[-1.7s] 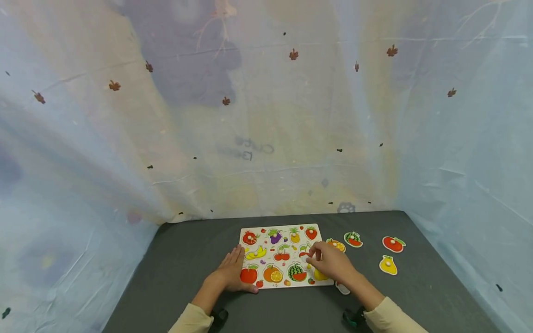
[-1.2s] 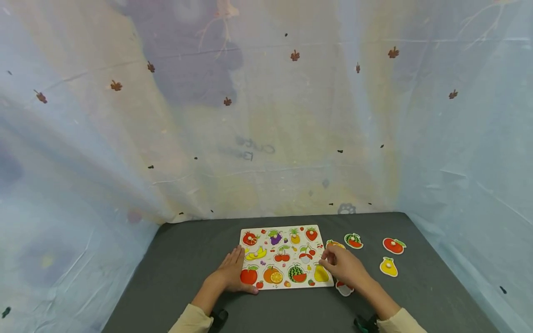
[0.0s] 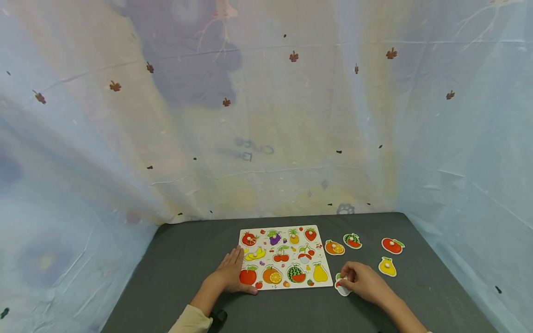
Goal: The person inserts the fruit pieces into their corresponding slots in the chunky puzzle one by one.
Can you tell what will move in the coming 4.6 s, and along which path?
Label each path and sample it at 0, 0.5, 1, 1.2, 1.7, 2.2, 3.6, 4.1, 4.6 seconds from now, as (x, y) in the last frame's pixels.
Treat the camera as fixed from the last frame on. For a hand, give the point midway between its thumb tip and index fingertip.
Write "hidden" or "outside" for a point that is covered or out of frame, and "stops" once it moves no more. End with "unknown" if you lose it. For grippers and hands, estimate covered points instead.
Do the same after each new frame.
red and white radish puzzle piece: (343, 285) (343, 284) (343, 284) (341, 279) (335, 268) (326, 264) (307, 255) stops
right hand: (337, 283) (339, 284) (342, 283) (341, 279) (334, 269) (325, 263) (307, 253) stops

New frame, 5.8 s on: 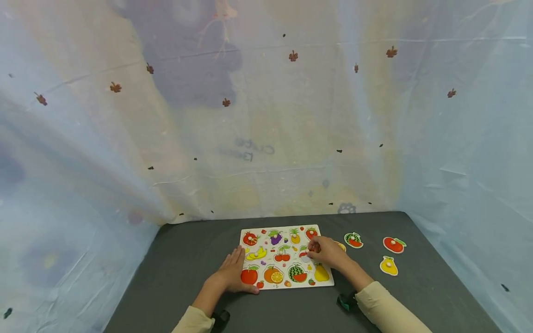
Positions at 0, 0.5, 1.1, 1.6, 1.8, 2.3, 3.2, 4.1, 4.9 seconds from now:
red apple puzzle piece: (394, 245) (394, 245) (394, 245) (394, 245) (394, 245) (393, 245) (394, 245) (369, 242) (339, 243)
right hand: (306, 255) (319, 256) (350, 249) (375, 247) (381, 244) (392, 244) (393, 244) (367, 243) (336, 244)

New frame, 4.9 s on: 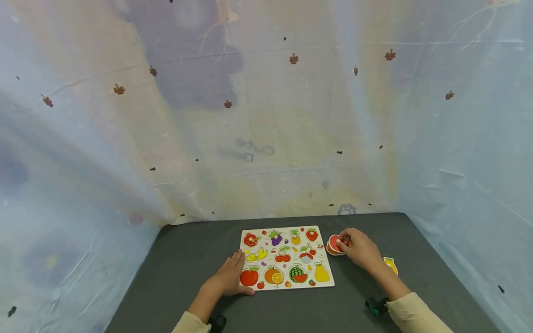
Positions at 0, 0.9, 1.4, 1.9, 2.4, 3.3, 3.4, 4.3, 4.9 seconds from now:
red apple puzzle piece: (339, 243) (309, 254) (296, 259) (285, 261) (277, 264) (259, 271) (257, 272) (250, 276) (250, 276)
right hand: (336, 245) (306, 255) (292, 259) (282, 261) (273, 264) (254, 272) (253, 272) (245, 276) (245, 277)

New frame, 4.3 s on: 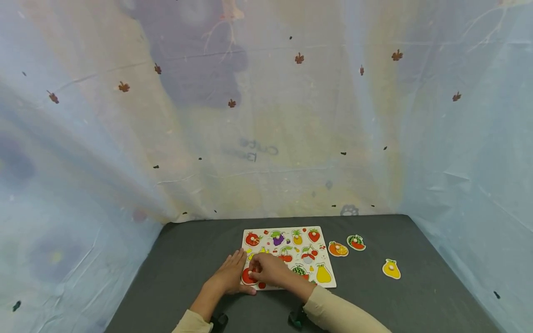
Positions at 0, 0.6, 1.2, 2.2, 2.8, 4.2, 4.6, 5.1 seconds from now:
right hand: (246, 275) (246, 277) (255, 271) (289, 256) (311, 249) (335, 249) stops

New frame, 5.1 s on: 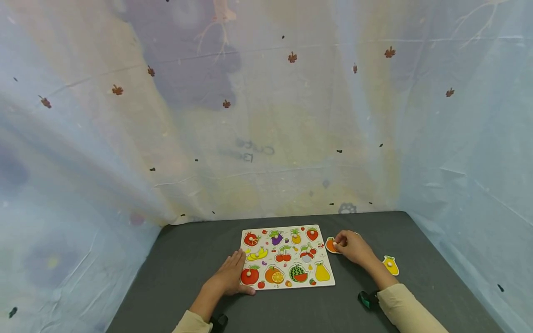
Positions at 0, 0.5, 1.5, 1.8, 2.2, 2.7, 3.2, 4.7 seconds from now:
orange fruit puzzle piece: (336, 245) (328, 245) (311, 254) (305, 257) (297, 260) (286, 265) (278, 272) (274, 274)
right hand: (332, 247) (326, 247) (309, 255) (302, 258) (294, 261) (283, 267) (276, 273) (271, 276)

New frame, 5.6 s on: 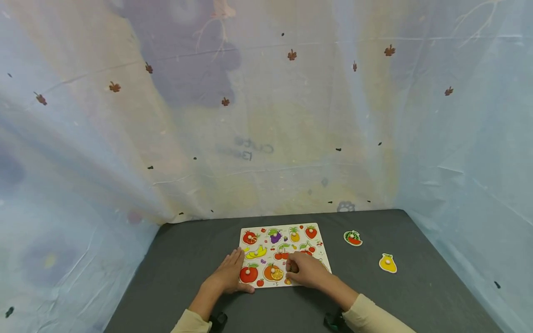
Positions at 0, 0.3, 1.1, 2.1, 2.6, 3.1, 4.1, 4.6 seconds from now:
watermelon puzzle piece: (352, 238) (352, 238) (352, 238) (352, 239) (352, 239) (352, 239) (340, 241) (330, 242)
right hand: (284, 276) (294, 272) (329, 248) (347, 237) (349, 238) (350, 239) (337, 240) (326, 244)

